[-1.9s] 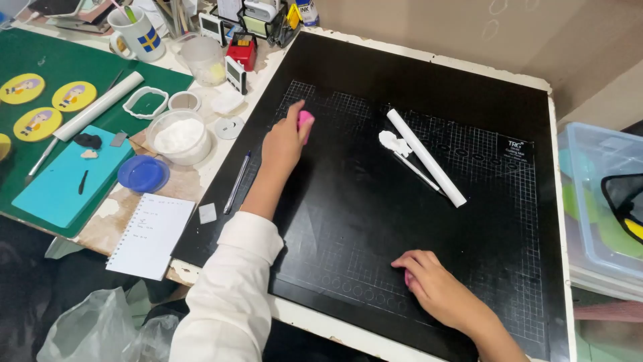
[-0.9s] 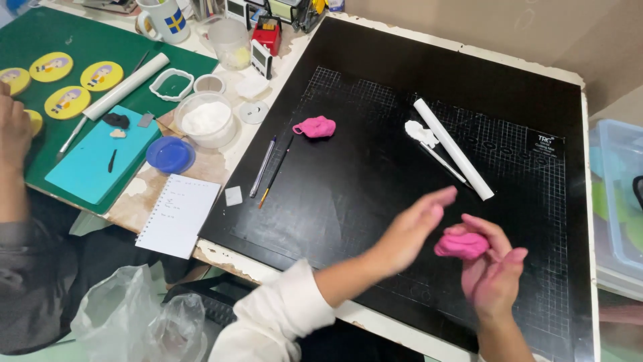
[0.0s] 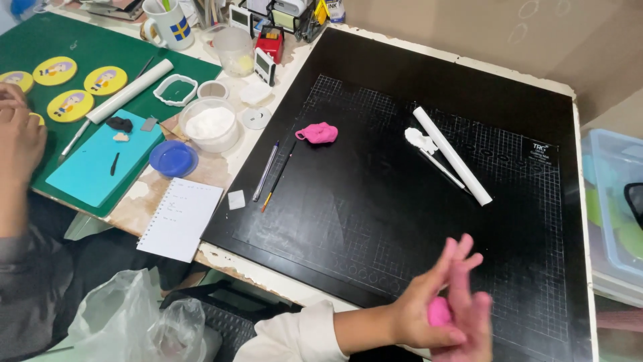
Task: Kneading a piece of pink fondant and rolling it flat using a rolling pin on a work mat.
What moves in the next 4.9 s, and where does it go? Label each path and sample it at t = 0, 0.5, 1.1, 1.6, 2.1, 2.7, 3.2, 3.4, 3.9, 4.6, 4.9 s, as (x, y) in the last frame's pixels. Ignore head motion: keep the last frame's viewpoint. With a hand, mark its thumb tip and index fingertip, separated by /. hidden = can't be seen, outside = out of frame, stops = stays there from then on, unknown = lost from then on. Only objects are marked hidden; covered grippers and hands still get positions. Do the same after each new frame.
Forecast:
smooth pink fondant piece: (439, 312) (407, 322) (432, 309) (446, 305) (434, 294) (431, 273) (333, 229) (298, 213) (316, 219) (419, 239) (414, 237)
white rolling pin: (452, 156) (452, 156) (452, 156) (452, 156) (452, 156) (452, 156) (452, 156) (452, 156) (451, 154) (466, 117) (536, 141)
left hand: (458, 341)/(449, 242) (399, 280)/(408, 206) (426, 322)/(424, 233) (424, 337)/(433, 245) (416, 318)/(416, 234) (417, 309)/(414, 231) (300, 208)/(326, 206) (261, 199)/(290, 192) (313, 206)/(321, 200) (421, 264)/(438, 221) (455, 203)/(447, 182)
right hand: (445, 348)/(477, 298) outside/(407, 294) (474, 360)/(448, 262) (503, 298)/(469, 219) (415, 327)/(413, 258) (473, 214)/(466, 179) (391, 289)/(381, 246) (494, 273)/(492, 248) (458, 187)/(470, 162) (470, 151)/(485, 128) (504, 187)/(514, 184)

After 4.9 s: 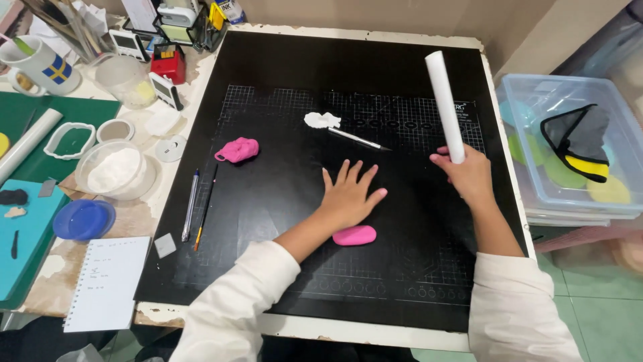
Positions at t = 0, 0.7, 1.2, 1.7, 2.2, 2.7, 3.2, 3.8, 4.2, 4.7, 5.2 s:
smooth pink fondant piece: (355, 235) (346, 269) (333, 268) (298, 242) (299, 242) (304, 238) (305, 238) (299, 241) stops
white rolling pin: (445, 108) (419, 122) (336, 193) (337, 212) stops
grey and yellow cloth: (578, 141) (578, 141) (578, 141) (579, 138) (553, 113) (309, 181) (325, 164) (309, 344) outside (323, 351) (347, 352)
left hand: (385, 190)/(375, 168) (399, 305)/(421, 275) (345, 281)/(341, 255) (316, 252)/(295, 219) (321, 259)/(313, 230) (321, 255)/(317, 232) (320, 250)/(312, 220) outside/(308, 317) (283, 353)/(270, 328) (290, 341)/(280, 323) (292, 352)/(282, 334)
right hand: (432, 158)/(440, 151) (432, 169)/(439, 139) (366, 208)/(361, 179) (549, 157)/(601, 141) (573, 105)/(578, 123) (345, 179)/(333, 167) (373, 157)/(372, 135) outside/(371, 352) (341, 356)/outside (416, 313)/(412, 308) outside/(420, 349)

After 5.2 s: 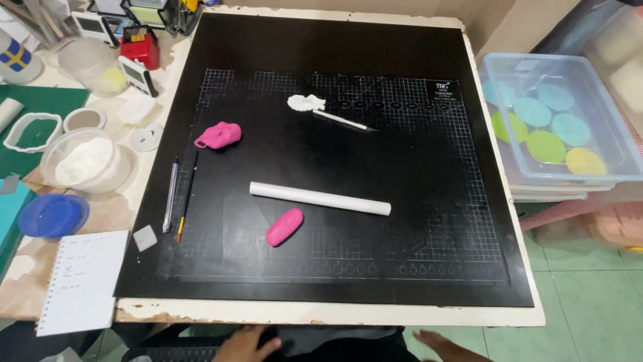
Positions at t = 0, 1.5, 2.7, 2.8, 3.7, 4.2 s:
clear blue box of iced cookies: (553, 121) (542, 120) (572, 142) (581, 141) (424, 133) (414, 130)
clear blue plastic lid: (557, 115) (546, 115) (581, 136) (590, 134) (428, 127) (418, 126)
white fondant scrap: (306, 103) (292, 155) (295, 164) stops
silver craft knife: (345, 121) (319, 187) stops
left hand: (281, 340)/(271, 323) (298, 191)/(298, 168) (318, 201)/(312, 177) (318, 205)/(310, 181) (331, 123)/(322, 124) (332, 123)/(323, 106)
right hand: (417, 357)/(408, 330) (561, 151)/(592, 152) (605, 203)/(605, 182) (613, 208)/(620, 184) (517, 167)/(518, 146) (527, 118)/(531, 123)

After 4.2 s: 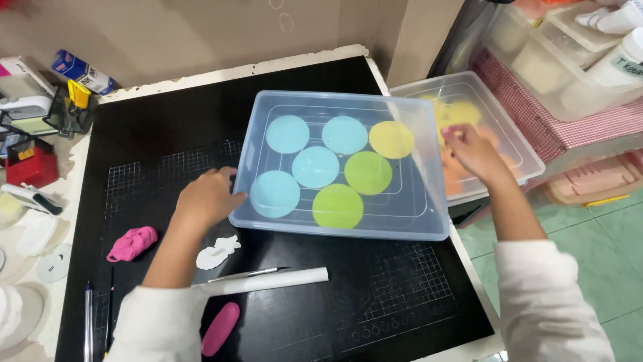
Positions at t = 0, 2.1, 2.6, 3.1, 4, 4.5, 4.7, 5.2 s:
clear blue box of iced cookies: (340, 166) (332, 163) (317, 152) (297, 132) (309, 147) (302, 141) (318, 144) (329, 136)
clear blue plastic lid: (342, 161) hidden hidden (488, 182) (319, 165) (319, 160) (328, 160) (324, 152)
left hand: (241, 194)/(232, 175) (254, 160)/(243, 164) (240, 157)/(234, 149) (220, 153)/(206, 148) (231, 133)/(228, 129) (228, 136)/(228, 140) (242, 143)/(238, 151) (243, 160)/(225, 179)

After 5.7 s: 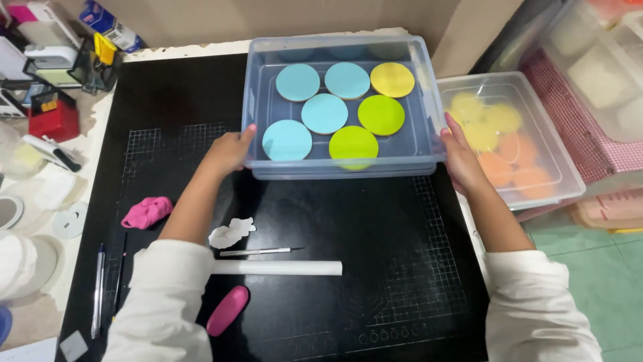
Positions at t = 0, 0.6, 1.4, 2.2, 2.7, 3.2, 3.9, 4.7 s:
smooth pink fondant piece: (228, 310) (228, 310) hidden (233, 305) (275, 282) (261, 288) (261, 288) (280, 275)
white rolling pin: (272, 267) (272, 267) (249, 259) (298, 133) (305, 108) (222, 163) (136, 153) (360, 174)
clear blue box of iced cookies: (342, 108) (317, 84) (274, 112) stops
clear blue plastic lid: (343, 121) (320, 95) (275, 125) stops
white fondant scrap: (231, 232) (231, 232) (231, 232) (231, 232) (231, 232) (223, 193) (175, 185) (175, 185)
silver craft knife: (260, 251) (260, 251) (260, 251) (260, 251) (260, 251) (239, 200) (176, 203) (176, 203)
left hand: (255, 124)/(246, 142) (241, 108)/(238, 128) (247, 295)/(226, 280) (243, 315)/(233, 290) (281, 286)/(278, 256) (162, 266)/(168, 249) (199, 270)/(206, 258) (296, 236)/(292, 204)
right hand: (445, 128)/(447, 110) (419, 94)/(419, 80) (294, 262)/(287, 241) (322, 160)/(342, 127) (330, 132)/(344, 111) (260, 193)/(266, 173) (184, 186)/(196, 170) (360, 211)/(361, 209)

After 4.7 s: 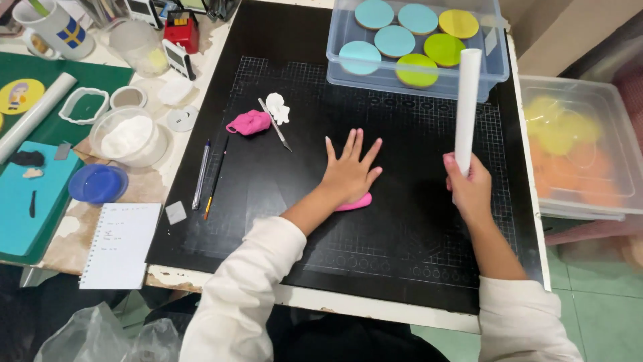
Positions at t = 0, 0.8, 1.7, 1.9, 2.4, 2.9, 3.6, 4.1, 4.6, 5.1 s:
smooth pink fondant piece: (354, 202) hidden (355, 186) (357, 173) (367, 198) stops
white rolling pin: (466, 116) (477, 122) (457, 122) (471, 124) (476, 115) (378, 195) (376, 201) (374, 203) (373, 184) (372, 169)
left hand: (381, 168)/(380, 142) (413, 222)/(430, 200) (384, 162)/(387, 128) (368, 181)/(362, 161) (358, 209)/(362, 186) (356, 197)/(358, 179) (354, 178)/(360, 155) (352, 176)/(356, 153) (351, 143)/(356, 127) (347, 161)/(349, 147)
right hand: (446, 157)/(445, 158) (454, 154)/(451, 159) (443, 159)/(444, 162) (456, 156)/(455, 151) (461, 155)/(464, 140) (413, 188)/(426, 216) (407, 196)/(414, 200) (406, 194)/(412, 200) (405, 159)/(416, 184) (399, 181)/(395, 166)

